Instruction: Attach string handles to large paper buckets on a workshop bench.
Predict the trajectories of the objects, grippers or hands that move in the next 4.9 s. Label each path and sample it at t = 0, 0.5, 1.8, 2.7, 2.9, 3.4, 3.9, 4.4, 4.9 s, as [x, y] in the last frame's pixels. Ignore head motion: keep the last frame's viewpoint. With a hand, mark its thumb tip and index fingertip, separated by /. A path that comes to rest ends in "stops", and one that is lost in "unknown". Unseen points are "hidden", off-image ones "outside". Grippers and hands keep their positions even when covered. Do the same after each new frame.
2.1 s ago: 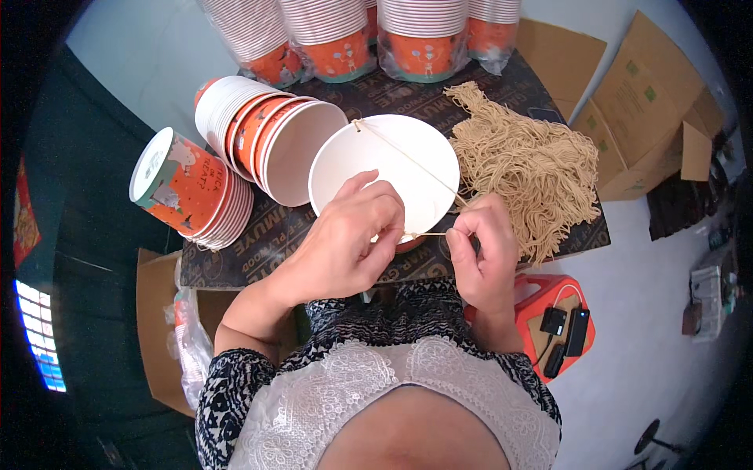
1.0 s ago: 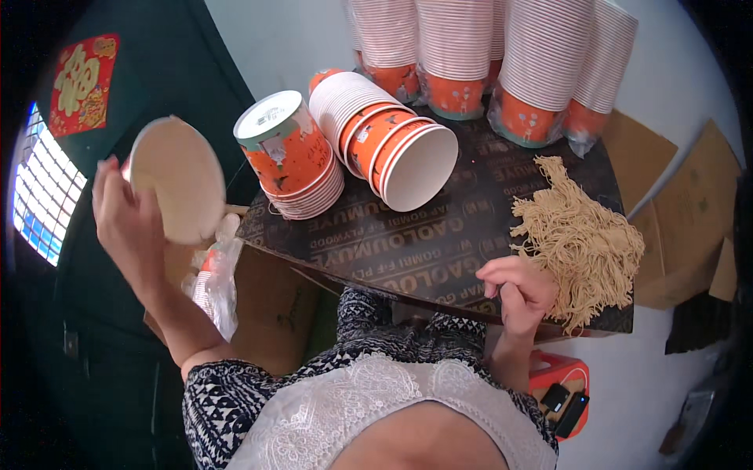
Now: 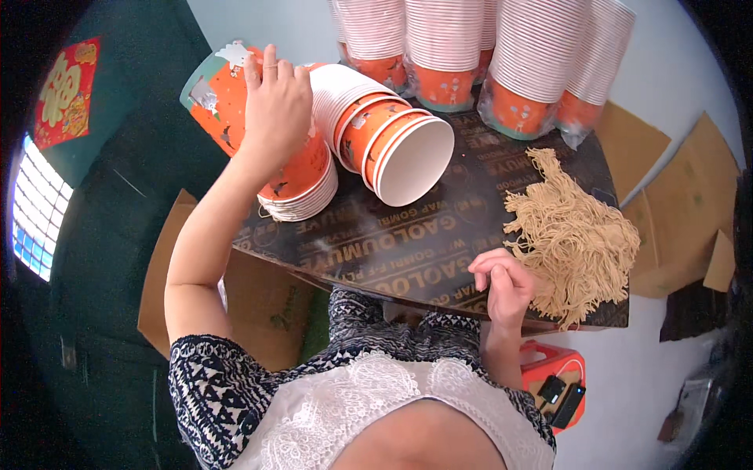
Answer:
orange paper bucket with white interior: [229, 100] [235, 98] [276, 129] stops
orange paper bucket with white interior: [411, 160] [411, 160] [416, 152] [412, 159] [411, 163] [405, 165] [399, 158] [405, 161] [430, 162]
left hand: [292, 89]/[287, 75] [299, 90]/[290, 82] [380, 167]/[372, 163] [356, 175]/[350, 172] [355, 177]/[349, 170] [348, 187]/[341, 168] [354, 192]/[343, 160] [356, 181]/[349, 184] [372, 173]/[375, 170]
right hand: [492, 267]/[477, 272] [502, 255]/[485, 264] [478, 258]/[465, 267] [535, 266]/[521, 268] [580, 270]/[569, 267] [574, 274]/[569, 271] [551, 282]/[557, 271] [540, 272]/[545, 271] [510, 268]/[506, 263]

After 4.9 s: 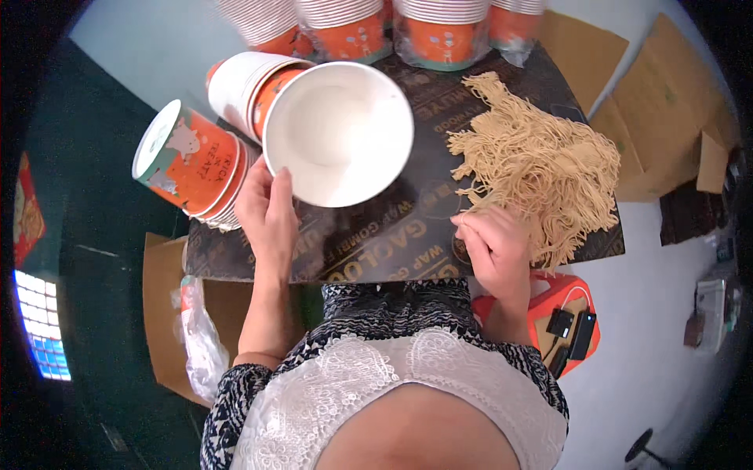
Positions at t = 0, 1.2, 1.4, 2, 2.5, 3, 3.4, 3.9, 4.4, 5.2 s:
orange paper bucket with white interior: [338, 135] [407, 167] [407, 167] [407, 167] [406, 164] [378, 184] [377, 184] [381, 182] stops
tan string: [468, 211] [483, 267] [465, 264] [402, 273] [438, 243] [437, 274] [431, 279] [429, 263] [438, 216] [432, 216]
left hand: [282, 168]/[287, 162] [450, 286]/[452, 287] [447, 285]/[445, 291] [385, 278]/[376, 272] [387, 226]/[384, 212] [420, 264]/[394, 283] [426, 269]/[404, 286] [406, 274]/[407, 263] [395, 202]/[400, 195] [412, 216]/[420, 208]
right hand: [467, 225]/[460, 220] [533, 206]/[514, 226] [534, 216]/[510, 227] [411, 282]/[416, 274] [441, 255]/[451, 265] [444, 278]/[453, 287] [430, 281]/[440, 279] [436, 262]/[440, 264] [440, 223]/[449, 227] [432, 224]/[443, 226]

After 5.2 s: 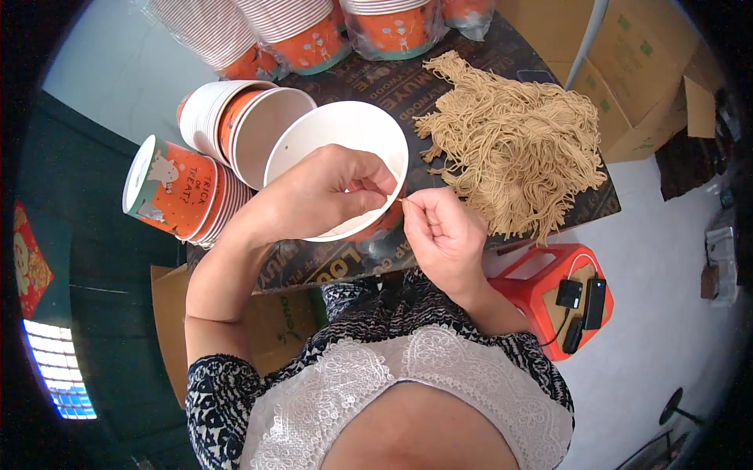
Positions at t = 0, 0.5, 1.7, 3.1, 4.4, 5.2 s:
left hand: [379, 204]/[387, 195] [384, 207]/[387, 206] [397, 198]/[398, 200] [407, 210]/[405, 204] [382, 218]/[389, 204] [388, 216]/[380, 207]
right hand: [403, 209]/[413, 209] [400, 205]/[405, 207] [413, 201]/[416, 192] [419, 201]/[425, 195] [409, 207]/[397, 182] [407, 210]/[397, 199]

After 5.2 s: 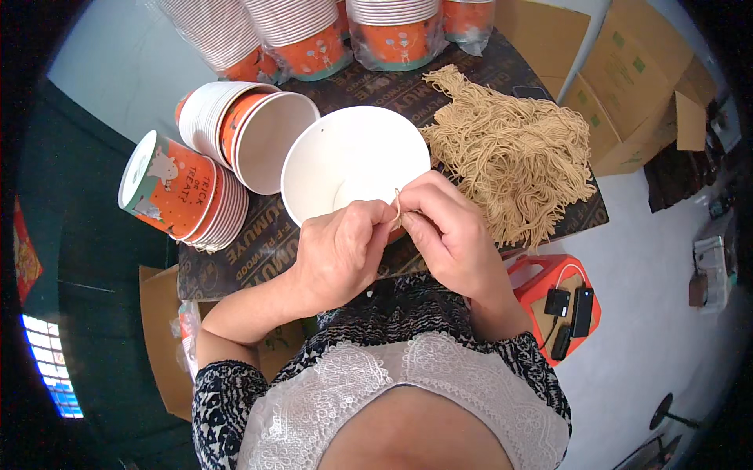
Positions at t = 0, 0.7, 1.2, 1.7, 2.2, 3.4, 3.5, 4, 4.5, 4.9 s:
orange paper bucket with white interior: [355, 173] [355, 173] [355, 173] [355, 173] [355, 173] [355, 173] [355, 173] [355, 173] [403, 177] [354, 208]
tan string: [398, 204] [396, 220] [403, 220] [411, 220] [408, 222] [429, 234] [432, 239] [410, 232] [476, 246] [405, 203]
left hand: [390, 222]/[384, 213] [373, 204]/[368, 198] [383, 213]/[377, 206] [395, 227]/[401, 217] [395, 228]/[390, 220] [387, 224]/[389, 223] [386, 223]/[389, 223] [382, 217]/[382, 211] [321, 225]/[341, 220] [289, 168]/[312, 150]
right hand: [408, 217]/[400, 206] [407, 247]/[410, 240] [416, 229]/[419, 223] [412, 220]/[414, 221] [411, 221]/[414, 220] [440, 245]/[449, 226] [449, 249]/[458, 241] [432, 257]/[438, 259] [523, 243]/[519, 242] [542, 206]/[529, 194]

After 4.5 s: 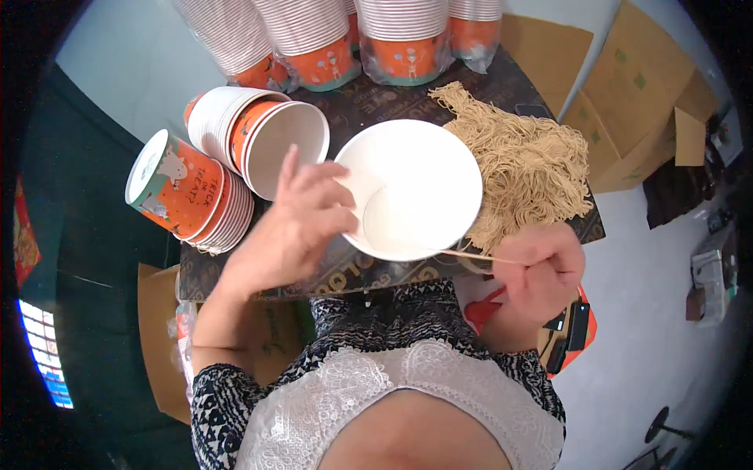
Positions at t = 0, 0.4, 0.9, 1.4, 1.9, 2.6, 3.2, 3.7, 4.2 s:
orange paper bucket with white interior: [407, 189] [361, 217] [368, 193] [383, 161] [383, 161] [368, 172] stops
tan string: [474, 256] [408, 214] [438, 169] [442, 150] [398, 150] [415, 167] [403, 181] stops
left hand: [325, 233]/[345, 229] [297, 177]/[319, 161] [414, 267]/[414, 248] [420, 249]/[421, 229] [403, 256]/[399, 250] [366, 233]/[370, 222] [364, 197]/[372, 193] [375, 210]/[387, 199] [391, 224]/[392, 218]
right hand: [519, 253]/[515, 252] [537, 218]/[526, 207] [545, 191]/[539, 172] [541, 181]/[530, 168] [424, 258]/[419, 236] [439, 223]/[440, 218] [425, 238]/[430, 236] [418, 235]/[425, 234] [408, 230]/[415, 225]

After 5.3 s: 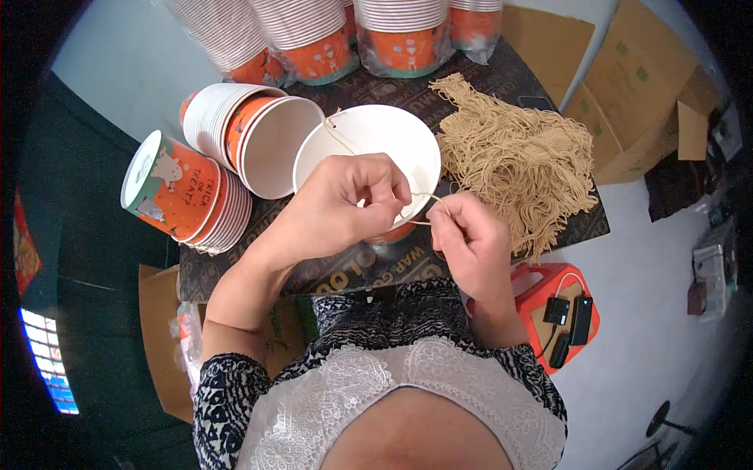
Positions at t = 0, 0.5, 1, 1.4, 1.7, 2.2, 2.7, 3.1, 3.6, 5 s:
tan string: [419, 195] [418, 180] [360, 144] [392, 171] [398, 169] [399, 169] [401, 169] [398, 171] [389, 169] [375, 165]
left hand: [392, 213]/[377, 219] [405, 212]/[405, 211] [421, 212]/[421, 209] [415, 211]/[410, 208] [420, 214]/[407, 207] [421, 214]/[404, 207] [419, 199]/[413, 200] [415, 215]/[411, 203] [407, 203]/[416, 193] [399, 203]/[400, 195]
right hand: [429, 217]/[431, 217] [434, 186]/[428, 184] [407, 178]/[399, 168] [437, 194]/[437, 184] [434, 208]/[429, 184] [430, 203]/[433, 197] [426, 212]/[432, 206] [435, 208]/[439, 201] [432, 200]/[428, 182] [422, 193]/[421, 184]

